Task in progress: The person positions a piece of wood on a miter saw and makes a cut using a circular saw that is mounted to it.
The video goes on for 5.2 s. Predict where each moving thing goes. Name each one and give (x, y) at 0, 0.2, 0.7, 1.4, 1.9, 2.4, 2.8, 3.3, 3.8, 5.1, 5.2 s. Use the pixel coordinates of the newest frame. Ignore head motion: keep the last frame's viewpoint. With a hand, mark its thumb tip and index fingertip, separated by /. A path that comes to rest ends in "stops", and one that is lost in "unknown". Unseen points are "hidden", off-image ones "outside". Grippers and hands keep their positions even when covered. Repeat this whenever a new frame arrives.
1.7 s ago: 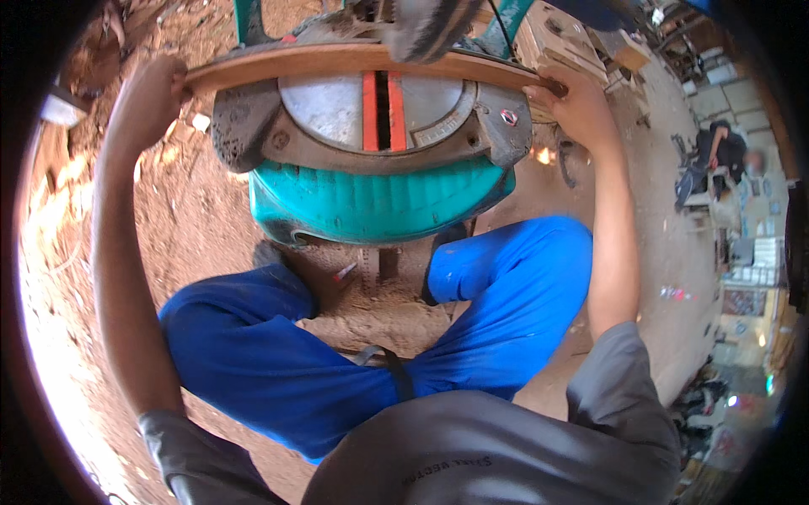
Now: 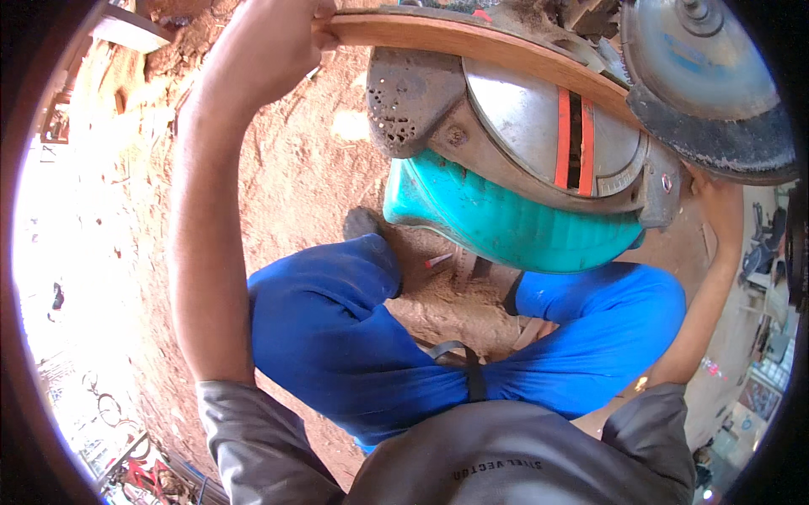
left hand: (327, 28)/(322, 7) (316, 35)/(310, 9) (321, 34)/(320, 10) (316, 33)/(314, 10) (296, 35)/(299, 9) (295, 36)/(297, 10) (293, 35)/(295, 10) (297, 37)/(299, 8) (301, 38)/(305, 11) (308, 38)/(303, 23) (301, 38)/(298, 23)
right hand: (687, 164)/(693, 153) (681, 156)/(689, 148) (679, 156)/(687, 141) (680, 156)/(691, 143) (678, 155)/(689, 147) (676, 156)/(687, 144) (678, 156)/(688, 144) (677, 154)/(688, 146) (677, 154)/(685, 142) (677, 151)/(681, 145) (678, 147)/(682, 142)

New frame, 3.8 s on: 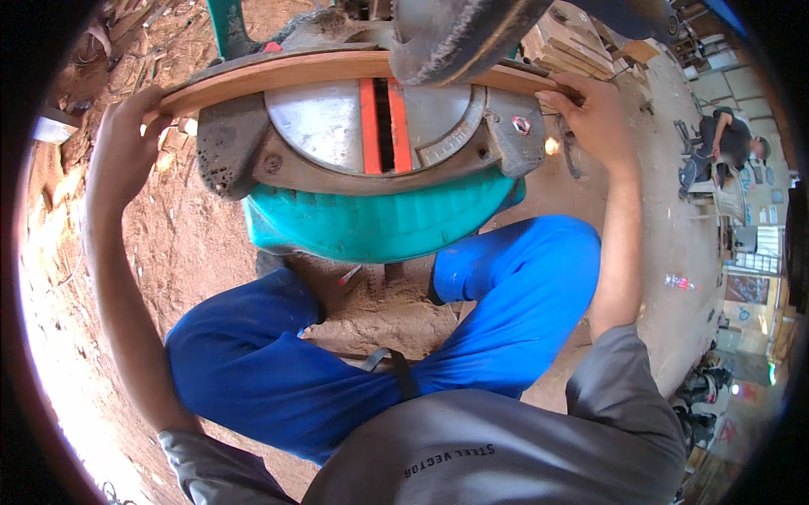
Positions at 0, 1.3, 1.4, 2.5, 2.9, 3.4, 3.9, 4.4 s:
reddish wooden strip: (363, 64) (366, 62) (369, 66) (352, 66) (376, 64) (364, 65) (367, 62) (381, 61)
left hand: (159, 115)/(159, 89) (162, 115)/(157, 102) (156, 117)/(153, 103) (74, 122)/(106, 101) (96, 80)/(130, 92) (162, 33)/(159, 89) (161, 21)/(156, 85) (175, 101)/(159, 106)

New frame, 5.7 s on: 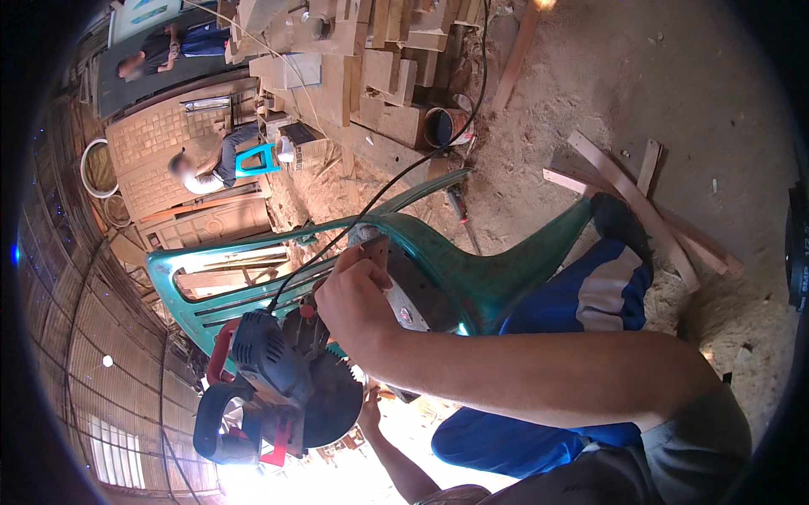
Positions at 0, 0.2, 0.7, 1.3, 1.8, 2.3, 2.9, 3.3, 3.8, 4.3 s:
reddish wooden strip: (374, 261) (373, 260) (377, 248) (374, 354) (380, 318) (384, 323) (386, 332) stops
left hand: (377, 388)/(367, 385) (375, 388)/(364, 385) (375, 391)/(366, 387) (374, 385)/(366, 382) (375, 371)/(367, 365) (380, 378)/(373, 375) (383, 381)/(375, 377) (388, 381)/(374, 377) (389, 381)/(375, 377) (400, 384)/(375, 379)
right hand: (357, 296)/(363, 273) (366, 300)/(371, 278) (362, 297)/(364, 268) (366, 295)/(368, 278) (383, 247)/(374, 238) (407, 235)/(398, 219) (407, 248)/(380, 242) (412, 224)/(386, 223) (420, 225)/(387, 228) (455, 234)/(383, 231)

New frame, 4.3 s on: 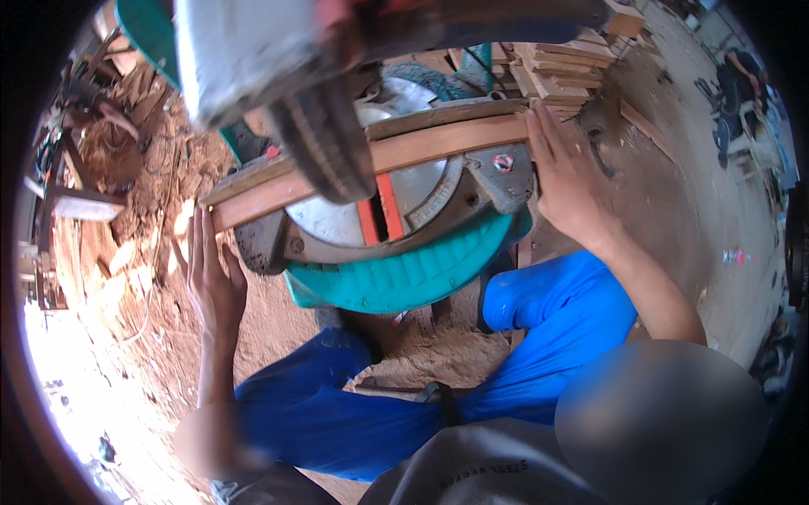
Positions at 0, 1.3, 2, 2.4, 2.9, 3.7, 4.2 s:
left hand: (221, 249)/(205, 210) (225, 255)/(191, 208) (229, 256)/(194, 215) (241, 245)/(204, 209) (241, 252)/(207, 206) (247, 246)/(214, 203) (249, 254)/(207, 210)
right hand: (547, 167)/(533, 112) (516, 166)/(518, 112) (519, 161)/(519, 111) (544, 176)/(527, 110) (550, 163)/(528, 105) (539, 158)/(531, 103) (541, 162)/(528, 105)

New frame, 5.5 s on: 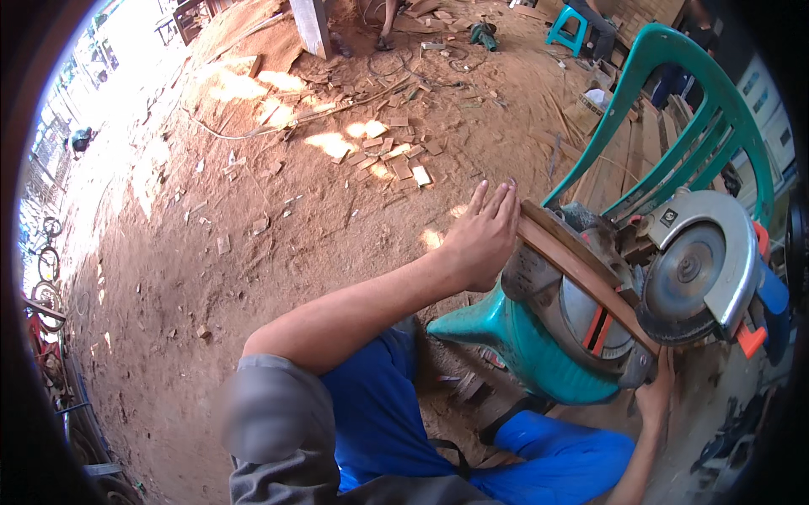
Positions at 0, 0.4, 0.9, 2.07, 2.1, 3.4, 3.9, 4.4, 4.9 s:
left hand: (490, 252)/(512, 197) (495, 251)/(514, 195) (483, 254)/(508, 197) (463, 251)/(498, 188) (463, 251)/(498, 188) (457, 247)/(492, 185) (459, 246)/(497, 186) (468, 246)/(503, 187) (486, 242)/(505, 185)
right hand: (642, 368)/(663, 345) (644, 367)/(665, 345) (638, 374)/(648, 353) (630, 375)/(656, 339) (629, 375)/(656, 339) (632, 370)/(655, 337) (635, 363)/(658, 338) (633, 372)/(658, 344) (642, 380)/(662, 343)

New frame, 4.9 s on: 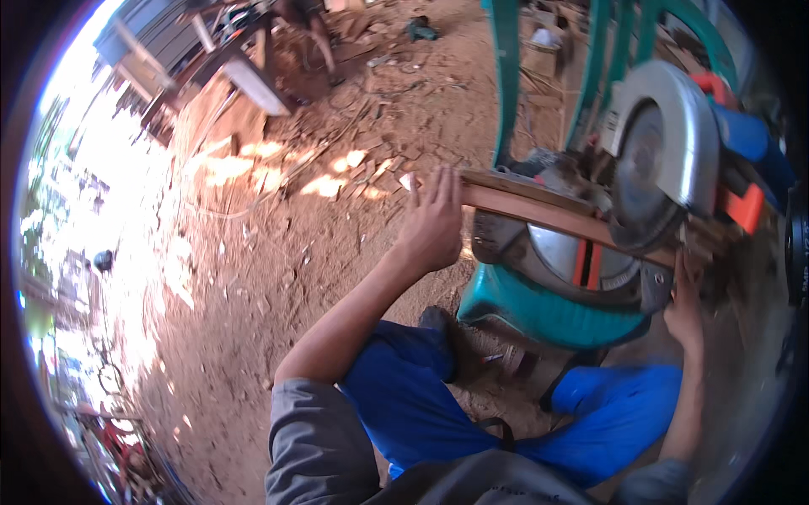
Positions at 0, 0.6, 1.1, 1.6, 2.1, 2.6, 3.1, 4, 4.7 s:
miter saw head with blue handle: (674, 154) (674, 154) (674, 154) (674, 154) (658, 131) (667, 150) (658, 158) (671, 183) (666, 200)
left hand: (451, 225)/(444, 170) (455, 234)/(454, 177) (456, 235)/(448, 176) (450, 233)/(445, 172) (453, 237)/(445, 175) (457, 241)/(449, 176) (447, 242)/(438, 179) stops
right hand: (675, 296)/(680, 250) (679, 293)/(682, 244) (670, 294)/(676, 244) (678, 299)/(694, 251) (767, 191)/(771, 157) (759, 223)/(760, 212) (748, 218)/(742, 174) (735, 246)/(738, 174) (716, 263)/(739, 224)

